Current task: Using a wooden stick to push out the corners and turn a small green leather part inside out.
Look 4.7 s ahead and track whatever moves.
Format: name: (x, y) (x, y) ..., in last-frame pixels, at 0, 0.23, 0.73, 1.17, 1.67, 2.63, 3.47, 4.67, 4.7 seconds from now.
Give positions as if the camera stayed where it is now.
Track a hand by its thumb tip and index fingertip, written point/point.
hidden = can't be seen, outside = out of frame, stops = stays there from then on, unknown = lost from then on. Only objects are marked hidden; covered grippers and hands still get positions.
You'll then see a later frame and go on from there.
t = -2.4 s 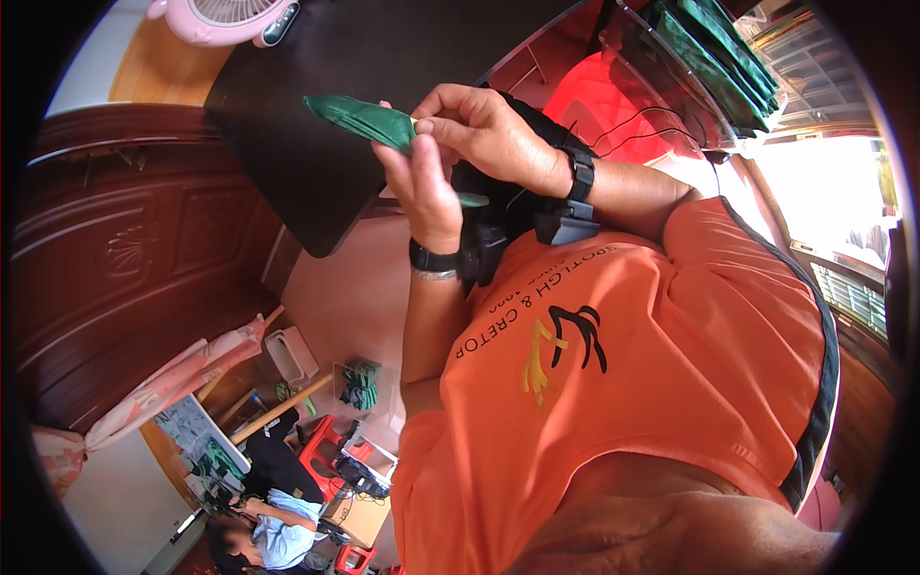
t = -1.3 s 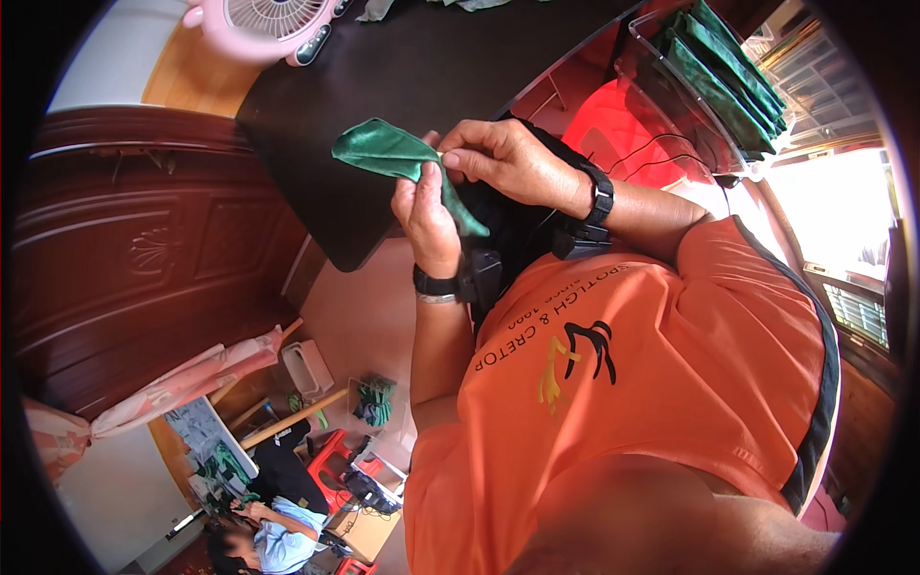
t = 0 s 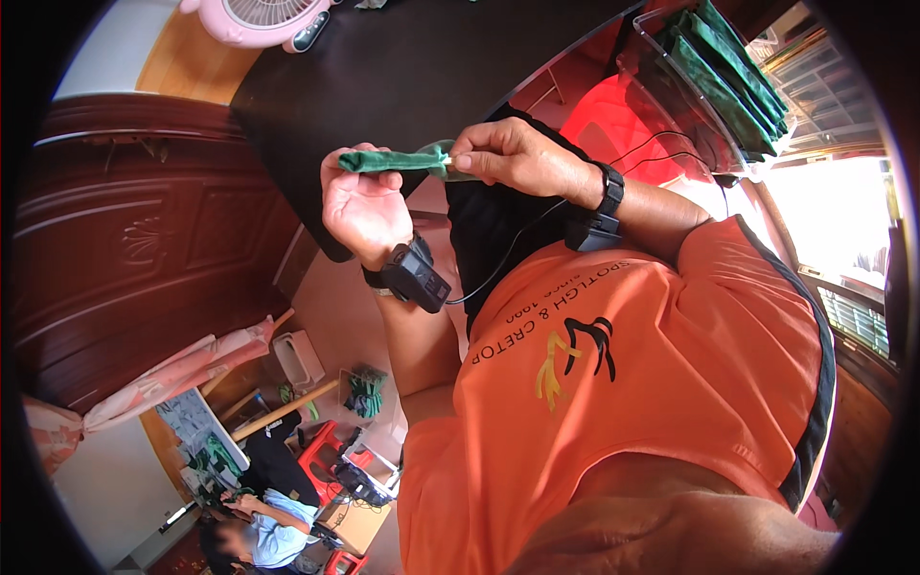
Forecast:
green leather piece: (402, 161) (402, 162) (400, 173) (410, 158) (413, 147) (449, 174) (527, 177) (449, 149) (448, 150)
wooden stick: (447, 160) (446, 162) (439, 174) (449, 156) (467, 159) (511, 169) hidden hidden hidden
left hand: (343, 171)/(344, 150) (343, 162)/(348, 156) (329, 175)/(344, 174) (342, 158)/(357, 137) (362, 153)/(374, 139) (392, 202)/(404, 167) (482, 182)/(501, 183) (304, 82)/(370, 76) (303, 81)/(371, 73)
right hand: (456, 162)/(456, 170) (457, 165)/(455, 166) (454, 180)/(456, 193) (461, 161)/(455, 164) (465, 150)/(461, 158) (522, 184)/(511, 170) (574, 177)/(561, 190) (514, 156)/(505, 157) (513, 159)/(503, 157)

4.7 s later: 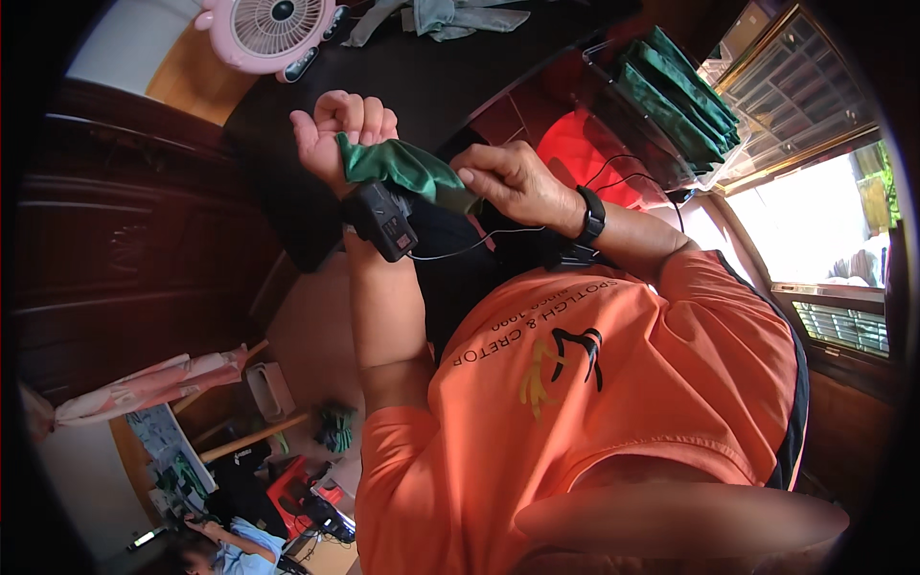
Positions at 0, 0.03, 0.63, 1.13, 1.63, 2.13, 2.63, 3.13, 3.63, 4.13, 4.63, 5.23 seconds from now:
green leather piece: (405, 168) (404, 169) (417, 158) (420, 159) (420, 123) (419, 125) (421, 123) (424, 137) (427, 142) (420, 145) (424, 156) (378, 164)
wooden stick: hidden hidden hidden hidden (465, 139) (465, 137) (469, 131) (470, 135) (465, 144) (461, 147) (452, 153) (463, 107)
left hand: (289, 105)/(341, 101) (288, 104)/(342, 98) (304, 90)/(367, 85) (317, 82)/(383, 84) (369, 122)/(386, 110) (383, 130)/(402, 131) (368, 135)/(359, 116) (369, 128)/(349, 100) (385, 127)/(397, 117) (380, 134)/(387, 118) (374, 140)/(386, 128) (303, 180)/(310, 167)
right hand: (463, 176)/(457, 178) (462, 178)/(455, 178) (467, 166)/(461, 166) (469, 173)/(464, 176) (472, 145)/(470, 138) (472, 147)/(470, 136) (473, 141)/(471, 135) (478, 143)/(476, 131) (465, 152)/(461, 149) (464, 156)/(461, 152) (461, 154)/(460, 161) (479, 131)/(483, 151)

